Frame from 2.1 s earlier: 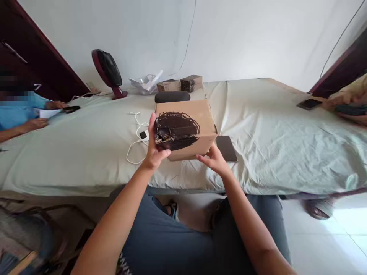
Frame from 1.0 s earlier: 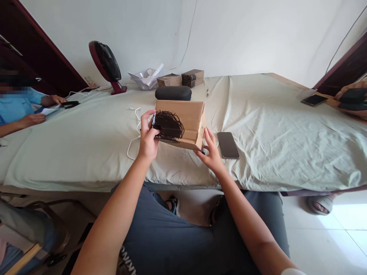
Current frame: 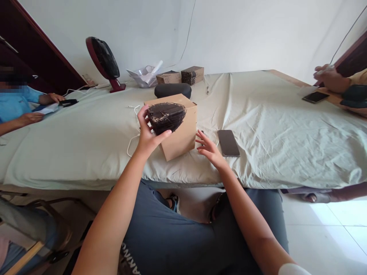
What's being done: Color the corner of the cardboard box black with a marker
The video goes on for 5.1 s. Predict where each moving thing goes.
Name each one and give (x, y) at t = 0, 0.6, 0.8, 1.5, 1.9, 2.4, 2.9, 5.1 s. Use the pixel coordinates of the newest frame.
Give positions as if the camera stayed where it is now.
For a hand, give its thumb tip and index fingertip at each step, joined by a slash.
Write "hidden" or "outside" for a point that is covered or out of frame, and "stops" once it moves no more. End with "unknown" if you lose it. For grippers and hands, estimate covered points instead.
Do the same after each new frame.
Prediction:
cardboard box with a blackened corner: (173, 125) (174, 125) (174, 123) (175, 116) (176, 117) (172, 120) (174, 118) (183, 117)
left hand: (172, 134)/(149, 107) (175, 136)/(154, 113) (175, 136)/(155, 114) (173, 138)/(157, 114) (174, 137)/(156, 114) (171, 140)/(153, 117) (175, 135)/(155, 114) unknown
right hand: (198, 151)/(196, 130) (200, 146)/(197, 141) (200, 145)/(196, 141) (201, 146)/(202, 139) (201, 147)/(202, 140) (205, 147)/(202, 139) (202, 143)/(201, 138) (218, 131)/(205, 123)

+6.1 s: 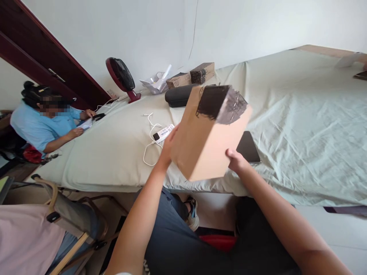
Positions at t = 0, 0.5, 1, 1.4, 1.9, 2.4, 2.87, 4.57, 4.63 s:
cardboard box with a blackened corner: (211, 132) (195, 136) (181, 127) (174, 128) (181, 131) (188, 133) (191, 122) (168, 128) (169, 127)
black marker: hidden hidden hidden (216, 135) (220, 145) (234, 139) (215, 154) (229, 134) (222, 136)
black marker cap: hidden hidden hidden (210, 130) (204, 142) stops
left hand: (171, 131)/(182, 128) (177, 141)/(175, 121) (177, 142)/(153, 115) (174, 136)/(147, 117) (184, 137)/(157, 116) (193, 146)/(164, 117) (203, 145)/(173, 120) (171, 137)/(142, 120) (173, 138)/(145, 120)
right hand: (221, 151)/(210, 140) (205, 161)/(219, 126) (210, 145)/(209, 137) (216, 139)/(215, 138) (219, 147)/(216, 143) (223, 127)/(217, 130) (202, 147)/(202, 147) (221, 133)/(219, 128) (217, 138)/(213, 130)

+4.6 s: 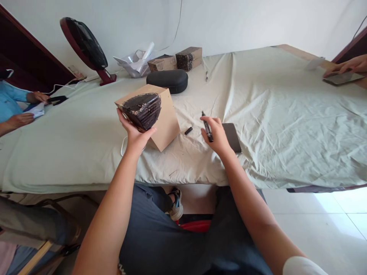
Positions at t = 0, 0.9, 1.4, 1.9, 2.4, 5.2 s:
cardboard box with a blackened corner: (150, 116) (159, 112) (165, 110) (165, 110) (165, 110) hidden
black marker: (207, 127) (196, 136) (193, 140) (213, 132) (217, 129) hidden
black smartphone: (232, 138) (232, 138) (232, 138) (232, 138) (232, 138) (186, 133)
right hand: (202, 129)/(198, 121) (200, 138)/(192, 129) (192, 139)/(185, 134) (208, 126)/(209, 123) (212, 122)/(207, 123) (199, 119)/(178, 124)

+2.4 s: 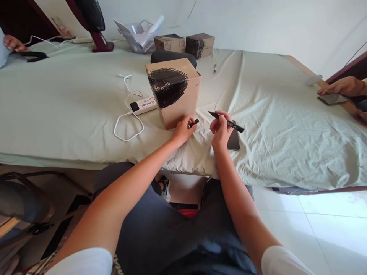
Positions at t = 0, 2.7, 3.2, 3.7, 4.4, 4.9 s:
cardboard box with a blackened corner: (174, 92) hidden hidden (189, 89) (175, 82) (213, 96)
black marker: (227, 121) hidden (213, 124) stops
black marker cap: (195, 122) hidden hidden hidden (211, 121) hidden
black smartphone: (233, 140) (201, 118) (183, 118) (198, 120) (226, 131) (232, 131)
right hand: (221, 114)/(215, 115) (215, 106)/(189, 109) (197, 108)/(171, 105) (209, 109)/(194, 116) (234, 128)/(232, 128) (224, 127)/(233, 99)

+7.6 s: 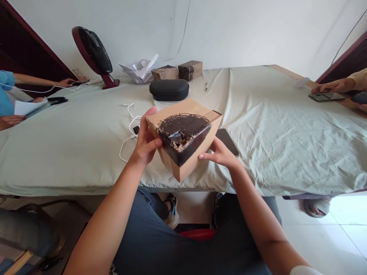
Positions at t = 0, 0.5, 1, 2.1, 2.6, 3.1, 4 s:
cardboard box with a blackened corner: (185, 137) (176, 128) hidden (172, 127) (173, 127) (178, 126) (175, 120)
black marker: (203, 149) (203, 149) (202, 141) (208, 128) (212, 130) (196, 150) (157, 165)
black marker cap: hidden hidden (201, 136) (211, 119) (207, 144) stops
right hand: (199, 156)/(197, 135) (190, 147)/(189, 132) (207, 147)/(205, 139) (206, 135)/(207, 137) (210, 132)/(207, 131) (200, 142)/(201, 140) (181, 148)/(179, 149)

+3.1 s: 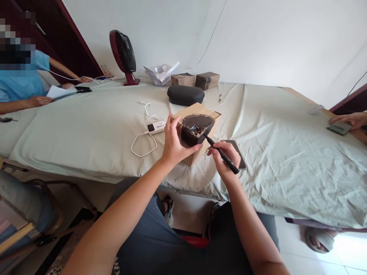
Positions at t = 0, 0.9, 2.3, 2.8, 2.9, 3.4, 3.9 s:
black marker: (222, 154) (208, 164) (242, 138) (219, 141) (220, 142) stops
left hand: (201, 146)/(179, 116) (205, 146)/(183, 117) (192, 142)/(176, 112) stops
right hand: (214, 149)/(215, 148) (197, 151)/(196, 152) (231, 141)/(231, 139) (216, 146)/(220, 151) stops

